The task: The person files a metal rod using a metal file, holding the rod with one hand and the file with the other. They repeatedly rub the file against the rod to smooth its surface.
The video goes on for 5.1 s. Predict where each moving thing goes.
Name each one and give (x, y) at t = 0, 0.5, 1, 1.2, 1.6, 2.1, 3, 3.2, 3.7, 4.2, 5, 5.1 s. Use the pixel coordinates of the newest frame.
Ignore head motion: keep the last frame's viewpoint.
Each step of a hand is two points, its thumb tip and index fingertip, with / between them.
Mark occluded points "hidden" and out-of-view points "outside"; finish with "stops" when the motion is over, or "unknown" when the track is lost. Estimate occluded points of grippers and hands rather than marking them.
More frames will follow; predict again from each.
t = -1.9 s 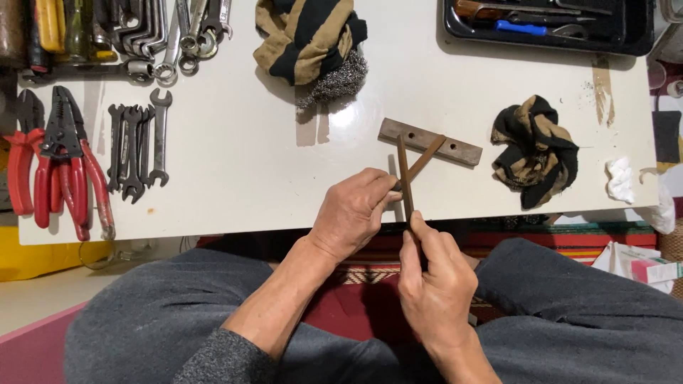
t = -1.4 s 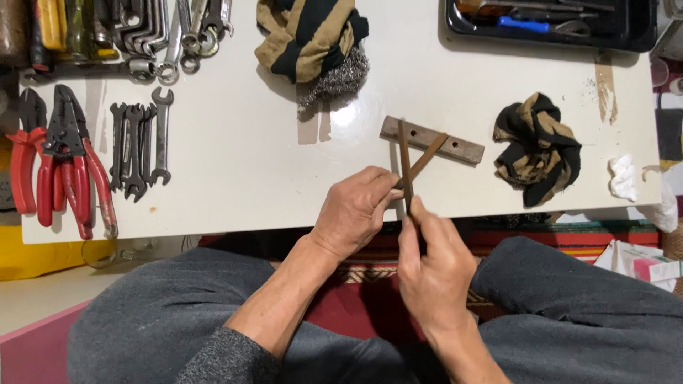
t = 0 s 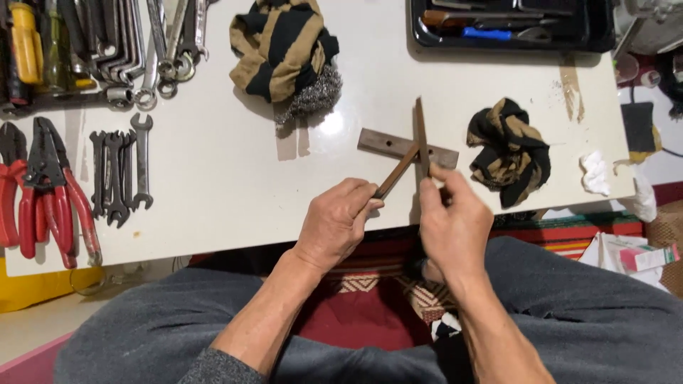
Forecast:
long metal file: (424, 149) (410, 177) (425, 149) (430, 180) (421, 157) (419, 151) (410, 199) (402, 201) (398, 193) (399, 202) (399, 210) (400, 209)
right hand: (425, 182)/(428, 169) (409, 215)/(410, 200) (434, 182)/(436, 165) (433, 221)/(438, 200) (427, 190)/(426, 178) (423, 187)/(425, 171) (421, 242)/(422, 220) (415, 241)/(415, 221) (415, 230)/(413, 209) (413, 238)/(407, 221) (417, 253)/(414, 230) (420, 249)/(415, 230)

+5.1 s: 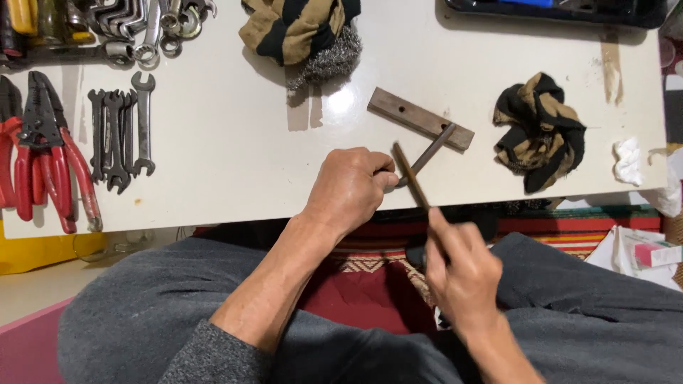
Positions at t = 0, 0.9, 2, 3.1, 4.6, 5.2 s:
long metal file: (416, 190) (424, 171) (426, 177) (422, 175) (421, 173) (420, 141)
rusty bent metal rod: (428, 155) (429, 152) (426, 149) (418, 128) stops
left hand: (392, 179)/(393, 174) (394, 178)/(395, 170) (391, 178)/(391, 178) (395, 164)/(387, 162) stops
right hand: (434, 233)/(431, 212) (434, 209)/(431, 192) (436, 215)/(434, 200) (435, 217)/(436, 198) (436, 216)/(436, 193) (432, 180)/(429, 167)

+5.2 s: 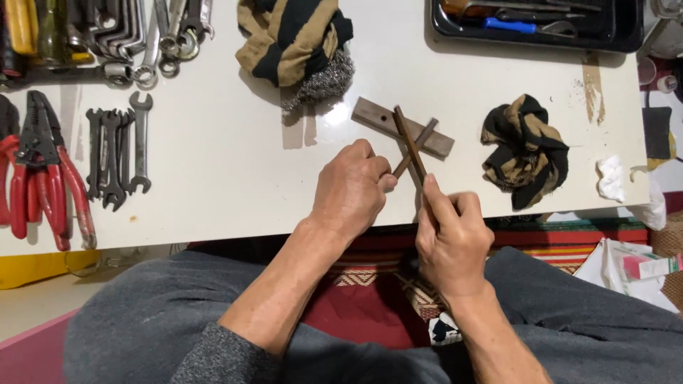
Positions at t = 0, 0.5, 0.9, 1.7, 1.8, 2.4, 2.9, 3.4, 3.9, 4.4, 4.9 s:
long metal file: (415, 156) (416, 162) (425, 152) (421, 168) (422, 158) (427, 151) (421, 156) (438, 125) (427, 154) (419, 161) (428, 135)
right hand: (427, 192)/(424, 180) (427, 200)/(424, 188) (433, 191)/(431, 179) (422, 205)/(423, 192) (426, 195)/(428, 184) (424, 188)/(428, 176) (419, 195)/(424, 182) (436, 166)/(440, 152) (424, 195)/(430, 182) (421, 197)/(425, 186) (429, 175)/(433, 162)

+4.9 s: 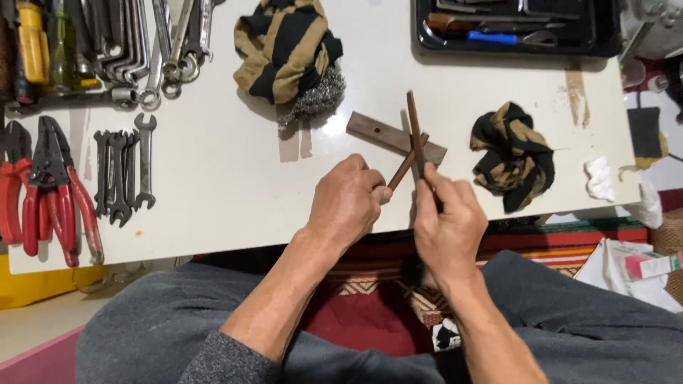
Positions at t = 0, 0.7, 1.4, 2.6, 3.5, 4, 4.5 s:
long metal file: (417, 143) (414, 152) (416, 166) (408, 170) (433, 164) (412, 170) (441, 151)
right hand: (420, 181)/(423, 168) (433, 184)/(428, 175) (451, 191)/(434, 181) (441, 189)/(428, 181) (471, 191)/(456, 178) (450, 186)/(435, 181) (484, 174)/(470, 164)

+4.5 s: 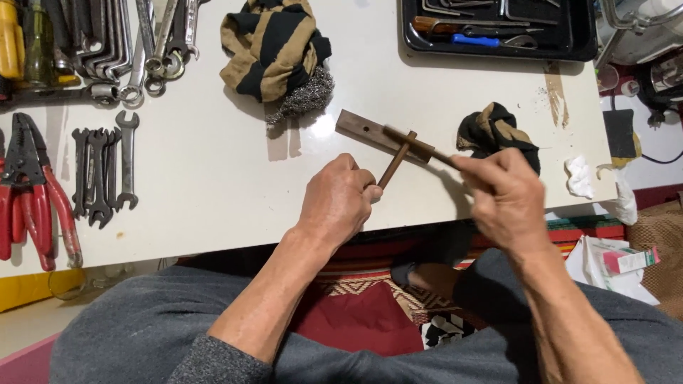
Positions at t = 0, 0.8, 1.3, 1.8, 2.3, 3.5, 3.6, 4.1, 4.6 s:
long metal file: (429, 151) (426, 145) (396, 178) (399, 178) (396, 178) (391, 185) (405, 187) (405, 187) (394, 186)
right hand: (470, 174)/(457, 164) (464, 176)/(448, 159) (429, 201)/(415, 193) (434, 196)/(421, 193) (429, 194)/(417, 189) (422, 205)/(411, 199) (437, 207)/(426, 202) (437, 208)/(428, 203) (428, 203)/(413, 196)

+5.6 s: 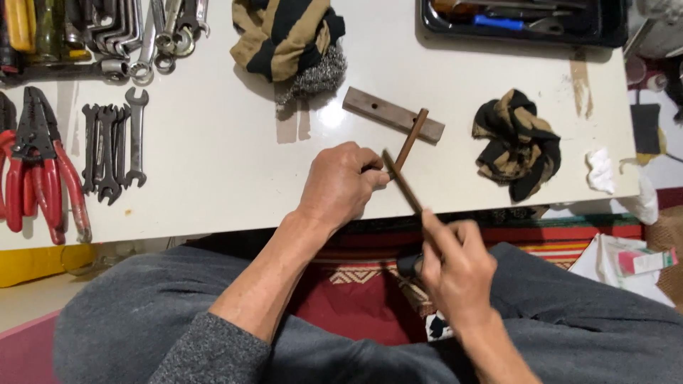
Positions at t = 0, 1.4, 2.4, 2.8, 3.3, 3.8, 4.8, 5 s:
long metal file: (410, 195) (410, 190) (406, 187) (408, 189) (410, 180) (398, 162) (404, 176) (401, 167)
right hand: (430, 232)/(427, 214) (428, 228)/(428, 206) (425, 222)/(417, 208) (425, 223)/(419, 209) (436, 212)/(429, 200) (428, 188)/(413, 176) (432, 211)/(420, 198) (426, 201)/(416, 187)

